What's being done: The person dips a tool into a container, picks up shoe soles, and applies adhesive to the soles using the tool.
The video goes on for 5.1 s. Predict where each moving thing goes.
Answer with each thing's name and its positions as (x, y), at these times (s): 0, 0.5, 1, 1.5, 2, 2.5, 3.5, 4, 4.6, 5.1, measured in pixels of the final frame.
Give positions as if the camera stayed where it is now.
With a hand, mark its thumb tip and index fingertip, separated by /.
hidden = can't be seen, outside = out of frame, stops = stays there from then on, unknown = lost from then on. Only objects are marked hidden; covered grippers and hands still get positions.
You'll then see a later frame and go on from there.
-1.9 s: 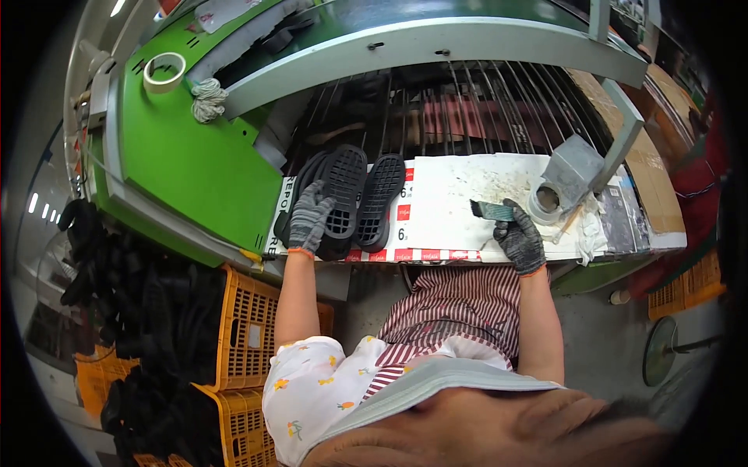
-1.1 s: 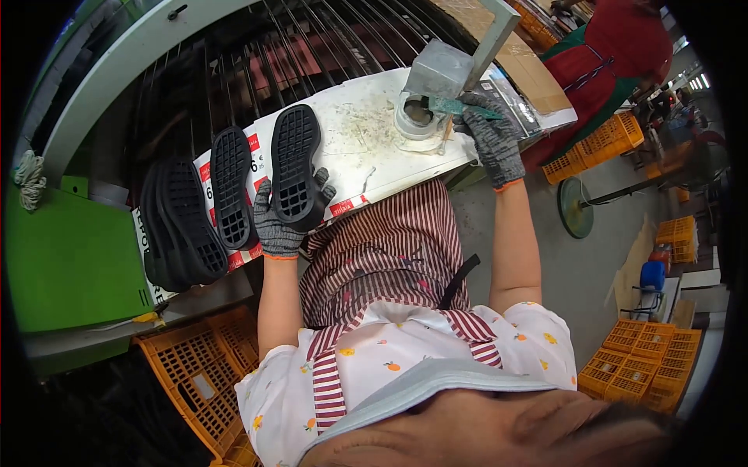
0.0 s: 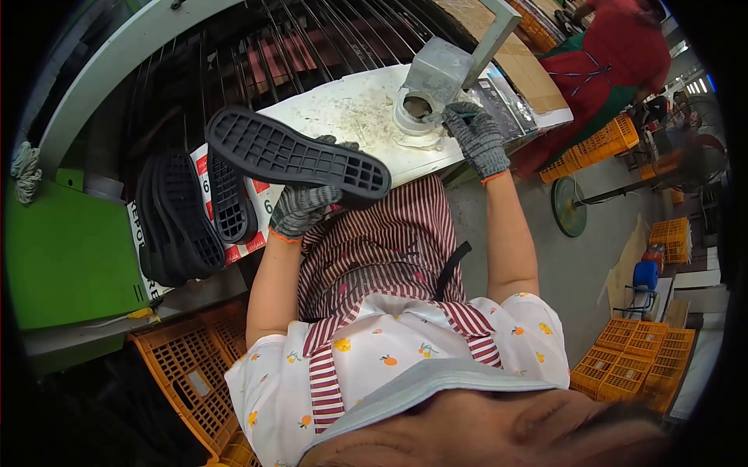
green glue brush: (445, 118) (410, 160) (362, 194) (393, 163) (378, 172) (339, 215) (306, 250) (312, 220) (327, 201) (353, 182)
black rubber shoe sole: (298, 158) (294, 198) (301, 212) (301, 223) (308, 227) (307, 224) (315, 207) (322, 217) (346, 209) (358, 208)
left hand: (331, 191)/(336, 142) (361, 179)/(347, 147) (373, 196)/(335, 146) (363, 191)/(362, 161) (367, 191)/(360, 160) (337, 246)/(326, 217) (349, 203)/(339, 181) (354, 190)/(362, 167) (398, 225)/(404, 189) (397, 241)/(399, 199)
right hand: (446, 116)/(447, 113) (417, 171)/(421, 151) (373, 212)/(372, 186) (398, 176)/(402, 158) (385, 187)/(389, 166) (342, 236)/(343, 211) (323, 268)/(310, 246) (337, 226)/(317, 200) (347, 195)/(329, 179) (365, 173)/(348, 164)

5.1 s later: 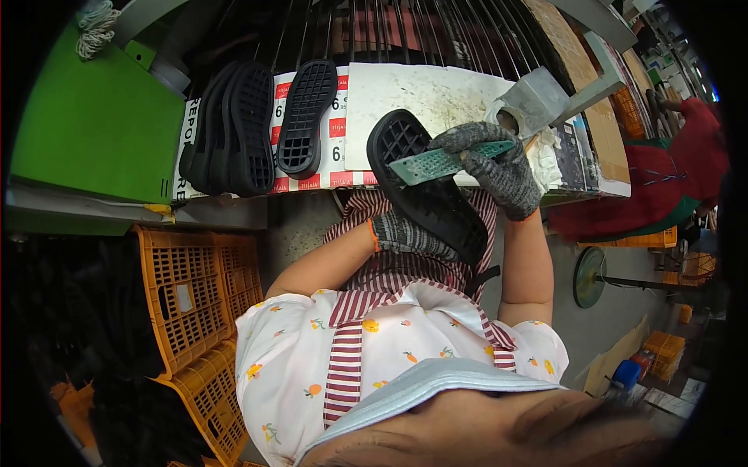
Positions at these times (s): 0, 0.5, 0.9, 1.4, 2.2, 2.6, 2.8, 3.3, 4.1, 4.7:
green glue brush: (444, 162) (464, 171) (492, 124) (492, 116) (484, 133) (476, 136) (525, 126) (522, 136) (500, 146) (526, 139)
black rubber shoe sole: (427, 190) (428, 179) (423, 148) (429, 150) (428, 152) (425, 151) (423, 151) (422, 150) (442, 168) (450, 175)
left hand: (450, 235)/(467, 198) (437, 246)/(463, 204) (412, 184)/(435, 171) (392, 167)/(417, 161) (390, 167)/(414, 161) unknown
right hand: (460, 160)/(446, 144) (485, 163)/(472, 148) (505, 128)/(498, 115) (495, 122)/(495, 110) (493, 140)/(489, 126) (490, 139)/(488, 125) (534, 129)/(532, 123) (529, 131)/(530, 131) (517, 150)/(513, 137) (530, 148)/(534, 137)

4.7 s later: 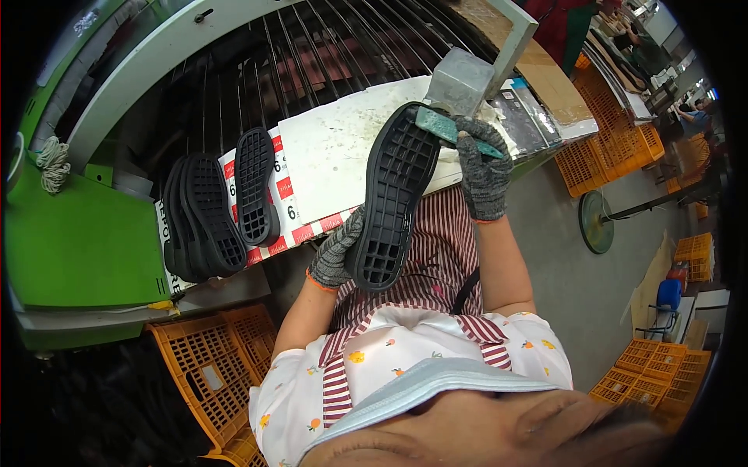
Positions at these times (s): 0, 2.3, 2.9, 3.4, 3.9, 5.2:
green glue brush: (451, 131) (380, 214) (417, 138) (378, 191) (386, 182) (412, 149)
black rubber shoe sole: (395, 195) (376, 204) (366, 199) (353, 185) (365, 196) (353, 186)
left hand: (356, 222)/(378, 206) (382, 227)/(396, 193) (325, 205)/(351, 197) (320, 201)/(350, 189) (334, 210)/(357, 196) (318, 211)/(343, 196)
right hand: (458, 137)/(459, 125) (395, 207)/(372, 198) (432, 127)/(417, 118) (403, 193)/(387, 178) (403, 177)/(393, 163) (421, 148)/(416, 136)

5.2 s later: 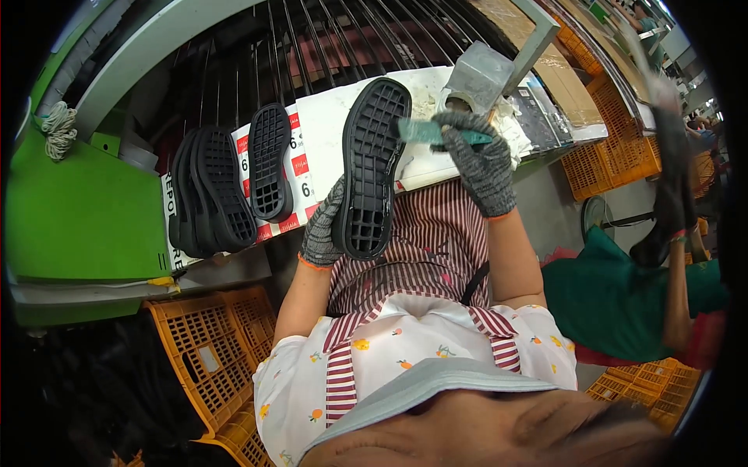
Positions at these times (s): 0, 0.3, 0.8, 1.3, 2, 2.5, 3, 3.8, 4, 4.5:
green glue brush: (437, 133) (398, 138) (366, 214) (377, 179) (403, 149) (396, 150) (401, 149) stops
black rubber shoe sole: (372, 167) (368, 169) (352, 161) (349, 157) (329, 136) (326, 136) (330, 136) stops
left hand: (335, 190)/(360, 177) (335, 191)/(360, 177) (324, 188)/(344, 171) (314, 183)/(343, 174) (299, 151)/(295, 139) (301, 152)/(297, 139) stops
right hand: (446, 132)/(441, 121) (409, 153)/(394, 132) (398, 229)/(381, 216) (395, 192)/(378, 175) (427, 130)/(412, 129) stops

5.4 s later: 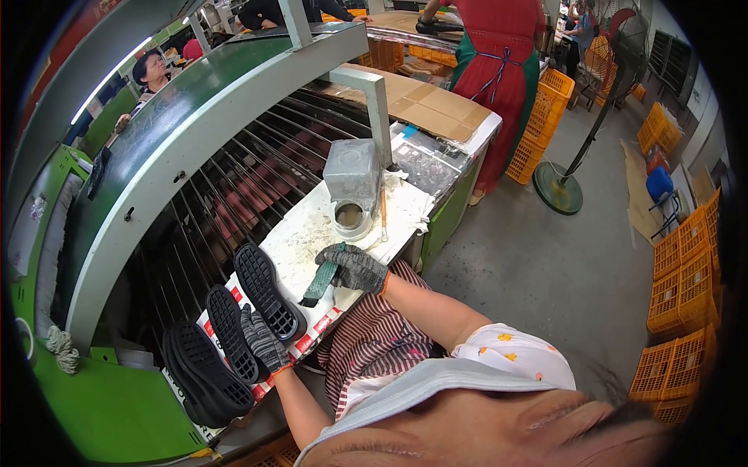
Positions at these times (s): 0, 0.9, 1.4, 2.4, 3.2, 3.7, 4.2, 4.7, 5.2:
left hand: (256, 314)/(248, 305) (256, 315)/(247, 305) (255, 315)/(248, 306) (256, 316)/(249, 306) (256, 315)/(249, 305) (256, 316)/(249, 307) (257, 317)/(250, 307) (284, 314)/(269, 302) (280, 323)/(251, 307)

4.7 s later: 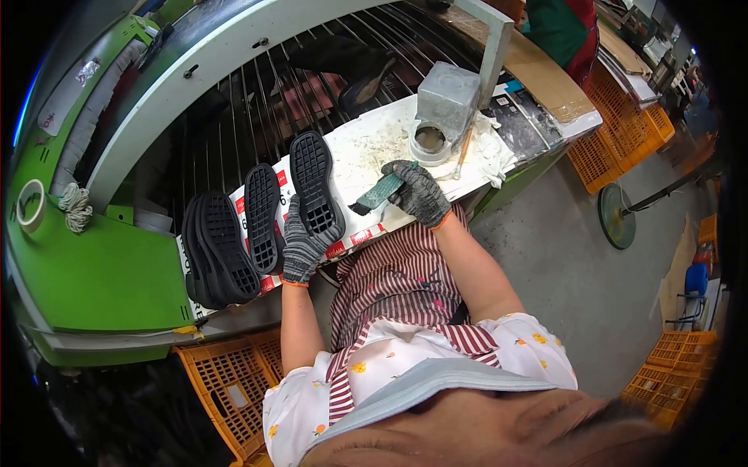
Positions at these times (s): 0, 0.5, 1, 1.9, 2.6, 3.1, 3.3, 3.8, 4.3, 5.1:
green glue brush: (378, 194) (378, 195) (375, 198) (374, 204) (390, 208) (395, 209) (393, 213) (385, 207) (379, 201) (454, 133)
black rubber shoe sole: (314, 187) (306, 178) outside hidden hidden hidden hidden hidden hidden hidden
black rubber shoe sole: (263, 217) (263, 217) (263, 217) (263, 217) (263, 217) (263, 217) (263, 217) (263, 217) (263, 223) (322, 214)
black boot upper: (348, 70) (348, 70) (348, 70) (348, 70) (350, 67) (323, 74) (292, 98) stops
left hand: (325, 213)/(313, 196) (318, 221)/(293, 196) (293, 18)/outside outside (352, 111)/(334, 87) (307, 103)/(308, 80) (270, 124)/(261, 104) (259, 192)/(236, 180) (267, 233)/(246, 227) (288, 241)/(306, 218)
right hand: (398, 168)/(386, 170) (398, 171)/(385, 174) (391, 170)/(378, 174) (392, 175)/(378, 180) (401, 179)/(392, 187) (403, 183)/(394, 189) (403, 185)/(393, 187) (400, 177)/(390, 184) (402, 173)/(388, 176) (447, 133)/(450, 126)

